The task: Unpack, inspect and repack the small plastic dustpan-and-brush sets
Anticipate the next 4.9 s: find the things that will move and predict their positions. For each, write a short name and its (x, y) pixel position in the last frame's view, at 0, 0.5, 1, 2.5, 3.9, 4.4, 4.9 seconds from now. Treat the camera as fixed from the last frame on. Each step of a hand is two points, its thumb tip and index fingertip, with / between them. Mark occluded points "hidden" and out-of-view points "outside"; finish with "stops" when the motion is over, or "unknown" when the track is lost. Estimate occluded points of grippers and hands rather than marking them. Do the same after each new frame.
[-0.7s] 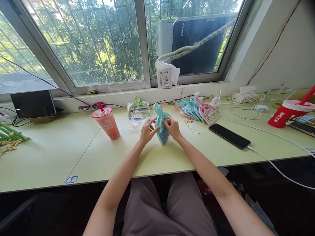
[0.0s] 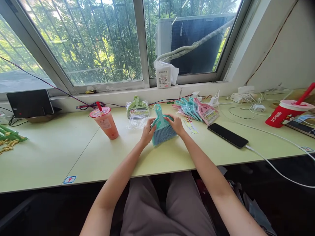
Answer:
teal dustpan: (162, 128) (163, 133) (164, 127) (148, 119) (148, 120) (153, 121) (151, 118)
teal hand brush: (162, 129) (162, 132) (164, 127) (148, 119) (149, 121) (153, 122) (150, 117)
colorful paper label: (191, 127) (191, 127) (191, 127) (166, 127) (168, 125) (160, 122) (152, 123)
left hand: (157, 124)/(157, 120) (157, 124)/(157, 122) (159, 126)/(158, 124) (141, 120)/(140, 119) (142, 121)/(141, 121) (145, 120)/(145, 121) (145, 119)/(145, 119)
right hand: (165, 116)/(164, 115) (162, 120)/(164, 120) (173, 112)/(170, 117) (168, 130)/(168, 127) (169, 124)/(169, 126) (165, 120)/(163, 120) (155, 127)/(153, 124)

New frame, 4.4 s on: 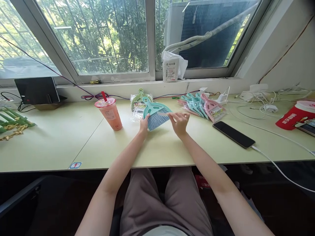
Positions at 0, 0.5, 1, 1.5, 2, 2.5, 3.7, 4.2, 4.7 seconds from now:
teal dustpan: (157, 115) (155, 111) (154, 111) (154, 110) (155, 110) (155, 110) (159, 109) (168, 109) (172, 110)
teal hand brush: (157, 115) (154, 110) (153, 110) (153, 109) (154, 109) (154, 109) (158, 109) (167, 109) (171, 108)
colorful paper label: (166, 115) (158, 115) (158, 114) (159, 113) (160, 114) (159, 115) (165, 115) (173, 112) (176, 111)
clear plastic bag: (137, 117) (137, 117) (137, 117) (137, 117) (137, 117) (137, 117) (137, 117) (142, 119) (142, 121)
left hand: (149, 113)/(149, 114) (149, 112)/(149, 112) (148, 112)/(149, 112) (148, 111)/(150, 112) (155, 114)/(151, 112) (156, 117)/(150, 111) (160, 118)/(154, 111) (156, 124)/(156, 121) (150, 124)/(153, 120)
right hand: (169, 114)/(167, 114) (159, 121)/(157, 117) (165, 115)/(161, 113) (163, 114)/(159, 114) (163, 118)/(158, 115) (164, 119)/(161, 113) (164, 116)/(164, 116) (172, 114)/(173, 113) (177, 114)/(177, 113)

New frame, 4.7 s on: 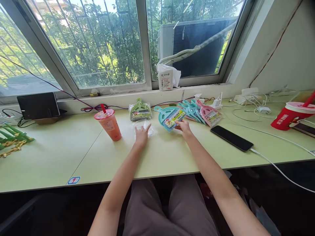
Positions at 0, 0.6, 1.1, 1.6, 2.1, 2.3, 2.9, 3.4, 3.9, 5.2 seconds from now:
teal dustpan: (170, 117) (164, 119) (163, 124) (163, 123) (162, 126) (164, 123) (157, 121) (159, 118) (162, 117) (163, 118)
teal hand brush: (169, 116) (163, 118) (163, 124) (162, 122) (161, 126) (163, 122) (156, 119) (158, 116) (161, 115) (163, 118)
colorful paper label: (174, 119) (170, 119) (170, 123) (169, 122) (168, 124) (169, 122) (162, 122) (164, 121) (166, 120) (167, 125)
clear plastic bag: (142, 130) (136, 133) (132, 132) (130, 130) (132, 127) (138, 123) (145, 111) (152, 109) (159, 110) (163, 115)
left hand: (149, 132)/(152, 129) (148, 133)/(147, 135) (143, 129)/(143, 129) (142, 125)/(141, 125) (139, 122)/(139, 122) (145, 124)/(146, 123) (152, 126)/(153, 125) (148, 118)/(151, 117) (156, 123)/(155, 120) (161, 127)/(152, 119)
right hand: (175, 121)/(175, 120) (171, 122)/(171, 121) (170, 126)/(170, 125) (171, 125)/(170, 123) (169, 127)/(168, 126) (168, 124)/(170, 123) (162, 124)/(163, 123) (164, 122)/(165, 122) (164, 121)/(167, 121) (175, 118)/(175, 121)

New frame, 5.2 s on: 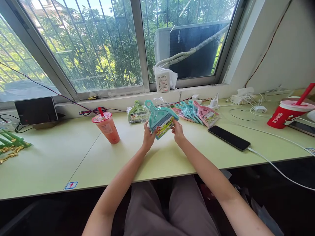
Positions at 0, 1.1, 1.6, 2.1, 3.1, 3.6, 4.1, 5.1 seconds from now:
teal dustpan: (161, 120) (162, 117) (159, 119) (163, 117) (163, 117) (158, 121) (155, 122) (157, 125)
teal hand brush: (160, 119) (161, 115) (158, 118) (162, 116) (163, 115) (157, 120) (154, 120) (156, 123)
colorful paper label: (165, 127) (165, 121) (162, 123) (165, 122) (165, 121) (160, 126) stops
clear plastic bag: (160, 117) (162, 116) (159, 118) (163, 117) (163, 117) (158, 122) (156, 124) (157, 125)
left hand: (159, 129)/(150, 121) (158, 126)/(155, 124) (153, 125)/(142, 122) (159, 128)/(163, 129) (158, 126)/(161, 126) (159, 130)/(157, 126) (153, 129)/(151, 124) (154, 133)/(154, 130)
right hand: (173, 119)/(173, 122) (165, 122)/(167, 123) (163, 123)/(164, 124) (167, 122)/(169, 122) (166, 124)/(169, 123) (163, 126)/(165, 125) (163, 126)/(162, 126) (169, 119)/(171, 122)

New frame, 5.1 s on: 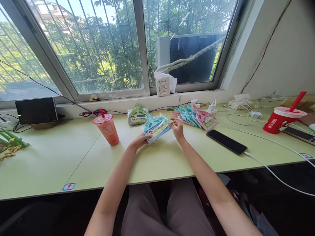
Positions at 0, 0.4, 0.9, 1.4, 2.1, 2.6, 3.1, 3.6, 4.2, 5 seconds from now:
teal dustpan: (157, 127) (156, 128) (161, 123) (161, 123) (155, 120) (154, 123) stops
teal hand brush: (156, 126) (155, 126) (160, 122) (160, 121) (154, 120) (154, 122) stops
clear plastic bag: (157, 128) (156, 128) (161, 124) (161, 123) (155, 122) (154, 124) stops
left hand: (154, 135)/(154, 132) (153, 137)/(153, 132) (162, 141)/(158, 127) (160, 137)/(159, 128) (147, 126)/(142, 120) (144, 129)/(140, 122) (151, 128)/(142, 122) (149, 128)/(141, 123) (154, 131)/(144, 123) (147, 128)/(142, 123)
right hand: (169, 122)/(171, 125) (167, 127)/(167, 123) (171, 125)/(171, 124) (172, 125)/(171, 124) (167, 124)/(167, 123) (162, 127)/(164, 126) (161, 128)/(164, 127) (162, 127)/(164, 128) (160, 130)/(166, 127) (165, 125)/(164, 125)

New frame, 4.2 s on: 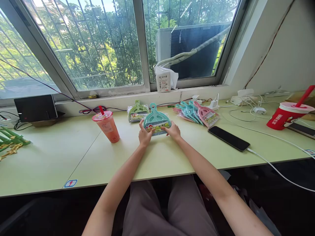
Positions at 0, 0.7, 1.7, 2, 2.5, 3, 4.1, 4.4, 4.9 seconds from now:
teal dustpan: (157, 121) (155, 122) (170, 124) (170, 122) (172, 121) (167, 121) (165, 121) stops
teal hand brush: (156, 121) (155, 121) (170, 122) (168, 121) (169, 120) (167, 120) hidden hidden (166, 120)
colorful paper label: (157, 128) (157, 127) (171, 125) (170, 125) (171, 124) (170, 123) hidden hidden hidden
clear plastic bag: (157, 123) (155, 122) (170, 124) (169, 122) (172, 121) (168, 121) (165, 122) stops
bagged green dustpan set: (138, 111) (138, 111) (138, 111) (141, 113) (143, 117) (145, 115) (154, 116) (154, 118) (144, 117)
left hand: (154, 128)/(143, 120) (147, 126)/(141, 121) (133, 124)/(128, 121) (133, 121)/(130, 120) (136, 128)/(134, 124) (142, 126)/(140, 119) (151, 125)/(149, 119) (149, 123)/(147, 122) (140, 122)/(138, 120)
right hand: (161, 127)/(166, 124) (165, 122)/(164, 122) (174, 125)/(174, 125) (177, 120)/(178, 127) (167, 127)/(166, 127) (165, 130)/(162, 126) (162, 127)/(159, 119) (162, 128)/(159, 129) (158, 130)/(157, 131)

